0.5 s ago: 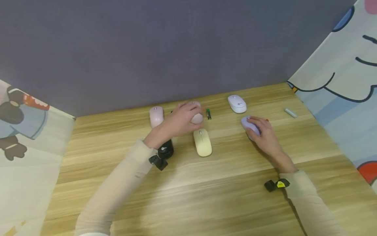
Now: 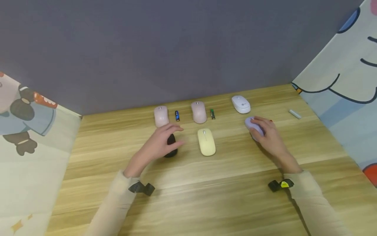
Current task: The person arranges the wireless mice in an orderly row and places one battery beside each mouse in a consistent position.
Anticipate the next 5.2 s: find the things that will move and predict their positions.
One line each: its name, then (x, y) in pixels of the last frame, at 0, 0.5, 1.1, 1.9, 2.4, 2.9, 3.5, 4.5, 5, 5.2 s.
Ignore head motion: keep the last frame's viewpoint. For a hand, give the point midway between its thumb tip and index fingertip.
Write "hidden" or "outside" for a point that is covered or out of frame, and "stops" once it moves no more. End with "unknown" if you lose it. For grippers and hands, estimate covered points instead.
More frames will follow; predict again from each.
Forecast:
black and copper battery: hidden hidden (270, 133) (269, 131) (269, 130) (268, 121) (263, 109) (254, 106) stops
left hand: (185, 137) (178, 143) (175, 147) stops
right hand: (253, 125) (258, 123) (278, 118) (274, 131) (273, 132) (274, 124) (267, 110) (258, 106) stops

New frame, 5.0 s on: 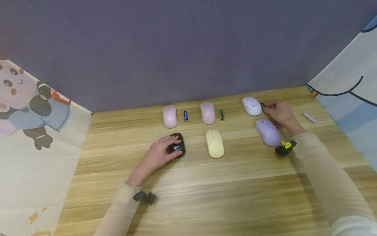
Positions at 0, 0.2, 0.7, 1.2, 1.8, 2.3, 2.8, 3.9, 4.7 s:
right hand: (269, 107) (269, 107) (269, 107) (269, 107) (269, 106) (274, 105) (277, 112) (281, 124) (279, 123)

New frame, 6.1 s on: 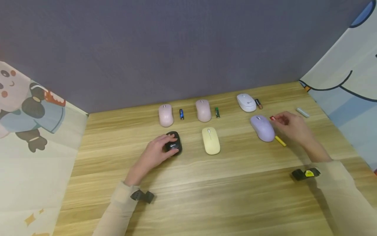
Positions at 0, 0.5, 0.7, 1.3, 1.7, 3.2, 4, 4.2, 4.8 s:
red battery: (274, 119) (277, 125) (276, 125) (275, 127) (274, 127) (276, 129) (277, 125) stops
right hand: (277, 120) (280, 126) (278, 126) (278, 127) (277, 127) (284, 138) (285, 129) (283, 127) (281, 128)

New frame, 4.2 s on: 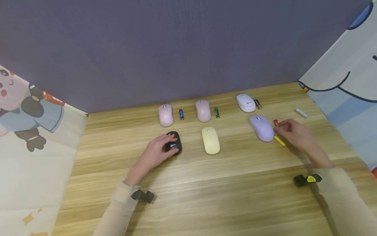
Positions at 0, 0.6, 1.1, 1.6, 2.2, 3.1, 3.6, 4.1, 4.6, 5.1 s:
yellow battery: (280, 141) (280, 141) (280, 141) (280, 141) (279, 139) (281, 132) (269, 127) (245, 134) (233, 138) (227, 139)
right hand: (282, 127) (280, 128) (281, 128) (285, 129) (281, 139) (285, 134) (274, 131) (248, 137) (236, 140) (230, 141)

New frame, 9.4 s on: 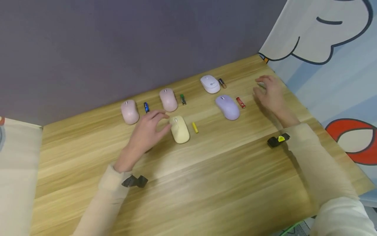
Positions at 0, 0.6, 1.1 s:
left hand: (170, 122) (154, 133) (145, 139)

